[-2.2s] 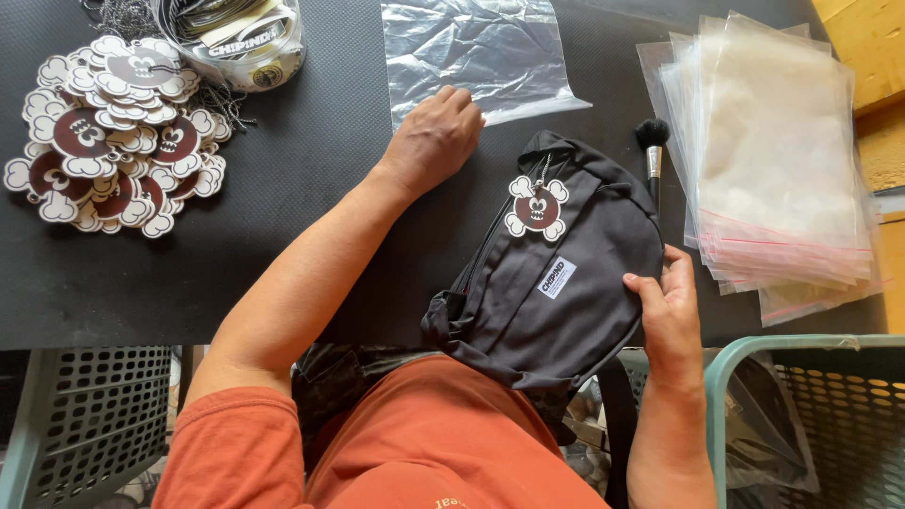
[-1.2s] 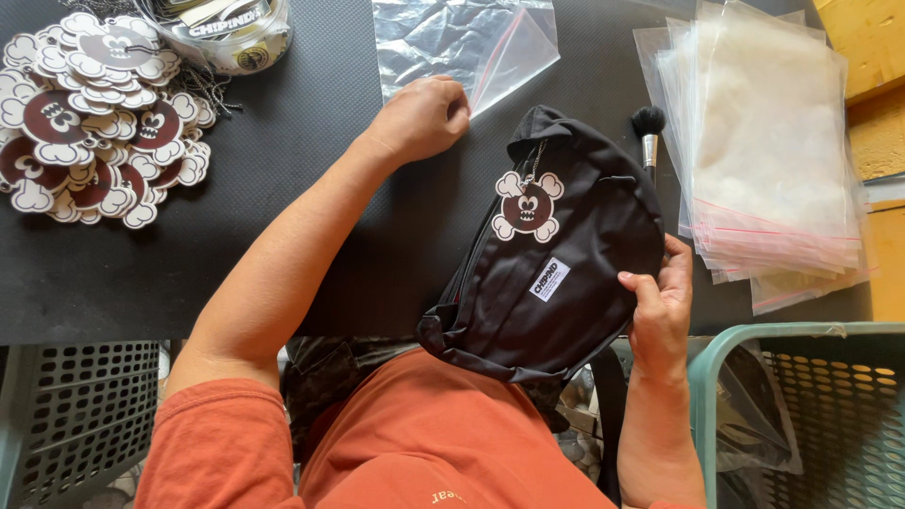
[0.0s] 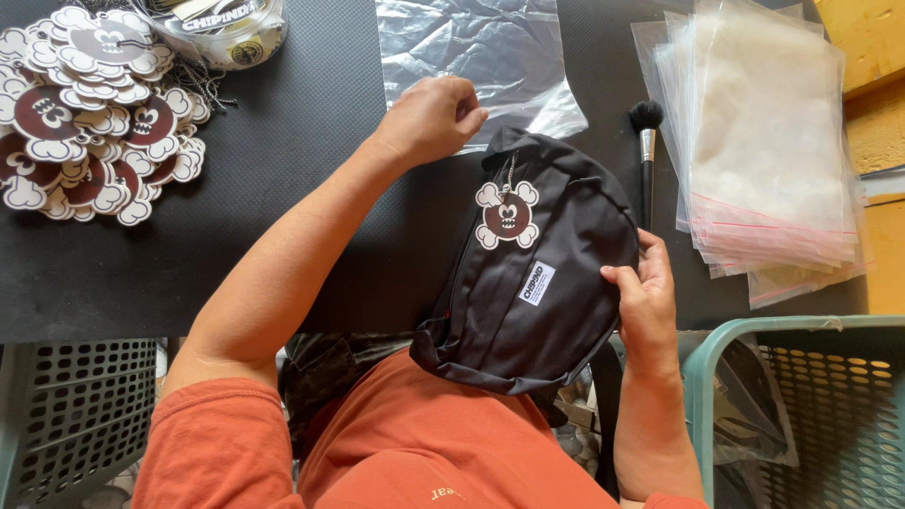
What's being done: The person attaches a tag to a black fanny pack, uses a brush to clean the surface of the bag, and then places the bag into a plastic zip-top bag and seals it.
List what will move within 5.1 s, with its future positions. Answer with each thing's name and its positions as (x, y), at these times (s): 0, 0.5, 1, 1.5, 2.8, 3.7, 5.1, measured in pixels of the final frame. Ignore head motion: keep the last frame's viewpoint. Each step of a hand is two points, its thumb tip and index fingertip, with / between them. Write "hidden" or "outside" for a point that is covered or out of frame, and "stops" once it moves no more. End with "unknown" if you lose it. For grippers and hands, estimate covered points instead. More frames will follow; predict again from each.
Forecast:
black fanny pack with skull tag: (534, 262) (517, 256) (487, 214) (489, 187) (488, 88) (476, 58) (485, 77)
left hand: (484, 111)/(464, 123) (478, 125)/(479, 135) (474, 137)/(475, 145) (455, 148)/(457, 155) (411, 130)/(412, 139) (415, 148)/(412, 154) (425, 171)/(425, 165)
right hand: (610, 269)/(626, 232) (595, 241)/(610, 214) (551, 229)/(596, 175) (500, 289)/(509, 242) (473, 185)/(472, 177) (463, 141)/(476, 128) unknown

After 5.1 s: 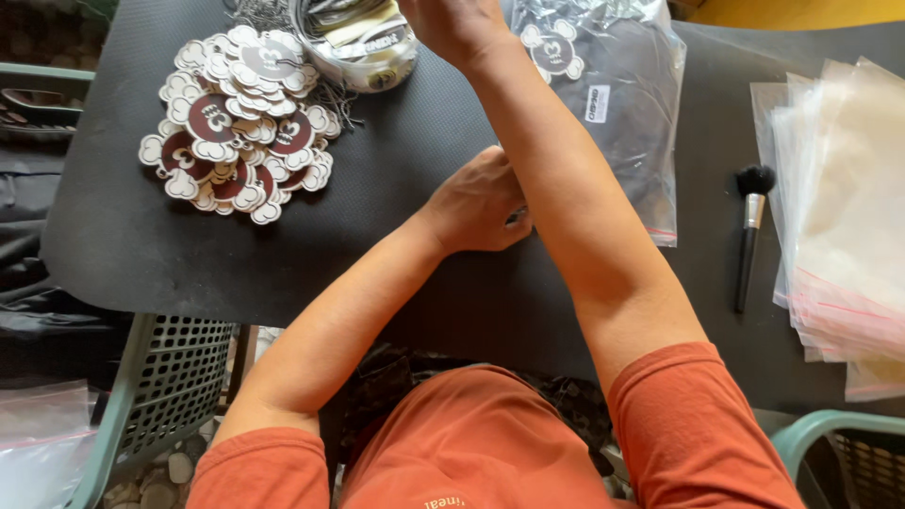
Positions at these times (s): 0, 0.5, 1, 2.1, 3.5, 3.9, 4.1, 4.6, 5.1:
clear plastic zip-top bag: (605, 113) (606, 117) (611, 119) (601, 136) (587, 151) stops
left hand: (527, 208)/(529, 203) (522, 205)/(519, 199) (536, 198)/(531, 198) (541, 187)/(560, 174) (578, 254)/(594, 235) (612, 241)/(606, 244) (614, 245)/(610, 244) (611, 243)/(603, 249) (615, 246)/(602, 249)

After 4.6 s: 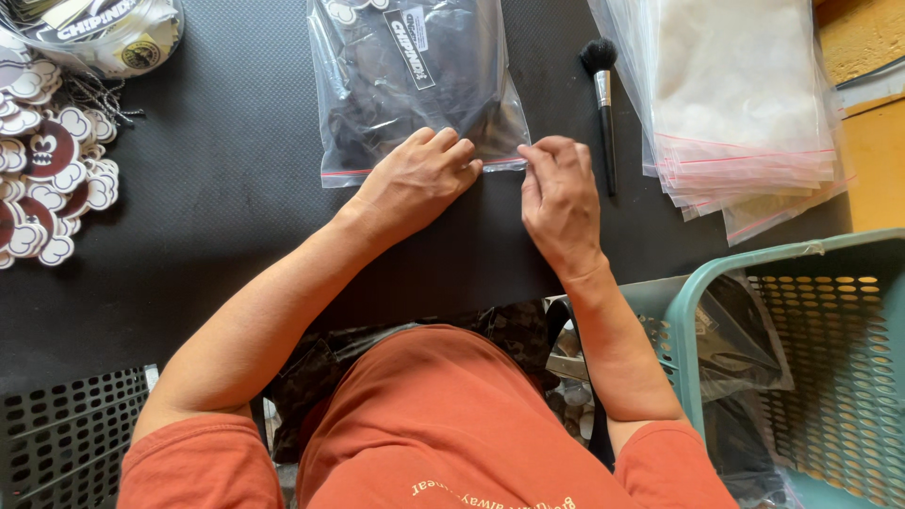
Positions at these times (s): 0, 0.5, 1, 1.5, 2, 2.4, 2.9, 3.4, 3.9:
left hand: (468, 165)/(463, 175) (471, 167)/(462, 174) (462, 171)/(465, 171) (461, 176)/(466, 172) (464, 176)/(467, 176) (465, 174)/(467, 174) (462, 175)/(465, 176) (465, 171)/(465, 171) (507, 152)/(503, 156)
right hand: (532, 163)/(521, 151) (528, 183)/(513, 162) (529, 185)/(512, 164) (524, 192)/(503, 160) (532, 189)/(512, 152) (540, 170)/(542, 132) (525, 149)/(526, 162) stops

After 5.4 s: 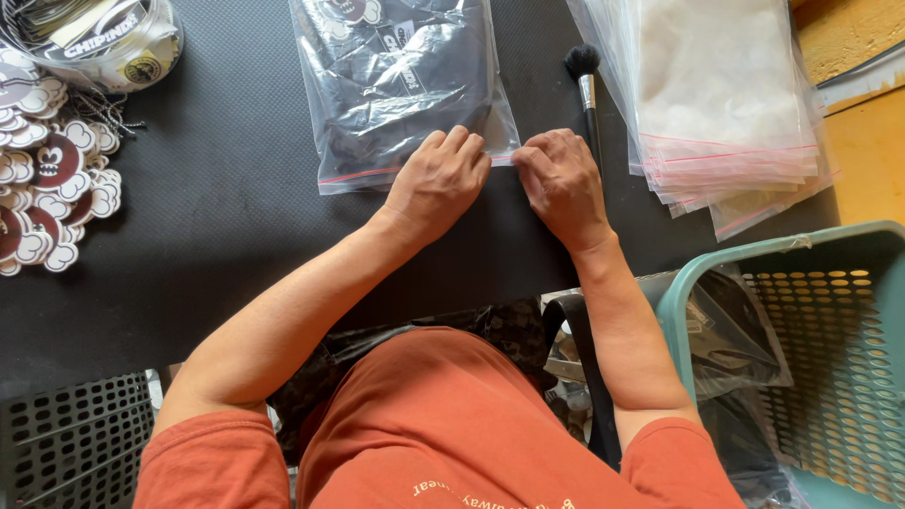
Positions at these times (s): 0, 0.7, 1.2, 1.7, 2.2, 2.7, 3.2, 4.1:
left hand: (475, 155)/(472, 169) (469, 188)/(467, 186) (470, 182)/(476, 173) (455, 173)/(454, 181) (458, 174)/(452, 182) (456, 176)/(452, 179) (454, 176)/(452, 179) (460, 181)/(458, 177)
right hand: (520, 154)/(514, 157) (541, 177)/(522, 159) (520, 186)/(503, 166) (521, 183)/(504, 166) (522, 190)/(498, 167) (523, 192)/(499, 164) (520, 192)/(498, 167) (506, 196)/(483, 170)

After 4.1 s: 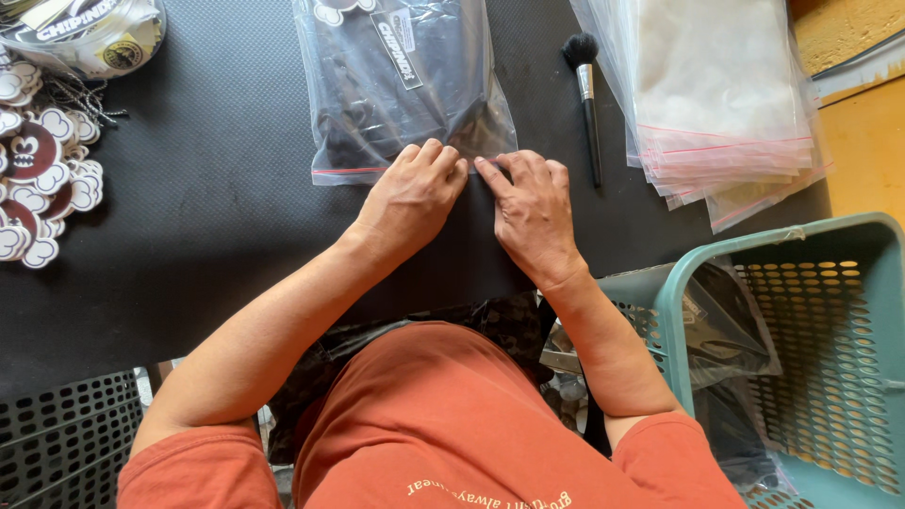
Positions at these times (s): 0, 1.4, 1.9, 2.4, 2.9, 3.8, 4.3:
left hand: (456, 173)/(454, 169) (410, 170)/(408, 177) (407, 177)/(406, 177) (407, 176)/(405, 180) (406, 178)/(405, 178) (410, 173)/(407, 177) (335, 163)/(299, 142)
right hand: (503, 188)/(479, 162) (504, 187)/(479, 163) (503, 188)/(480, 162) (505, 187)/(483, 159) (502, 190)/(482, 162) (492, 188)/(461, 165) (490, 198)/(462, 162)

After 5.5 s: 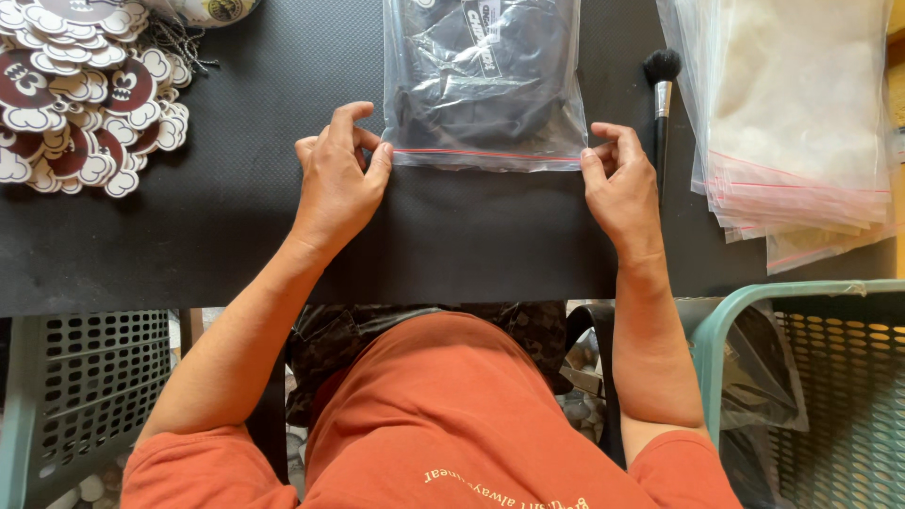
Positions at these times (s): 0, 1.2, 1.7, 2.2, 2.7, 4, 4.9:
left hand: (387, 151)/(373, 111) (520, 174)/(532, 164) (539, 156)/(534, 164) (538, 156)/(536, 164) (539, 159)/(534, 165) (557, 160)/(555, 159) (554, 161)/(548, 171)
right hand: (585, 155)/(591, 130) (591, 157)/(589, 151) (613, 156)/(600, 149) (569, 170)/(569, 166) (570, 170)/(566, 164) (574, 169)/(574, 167) (583, 170)/(580, 170)

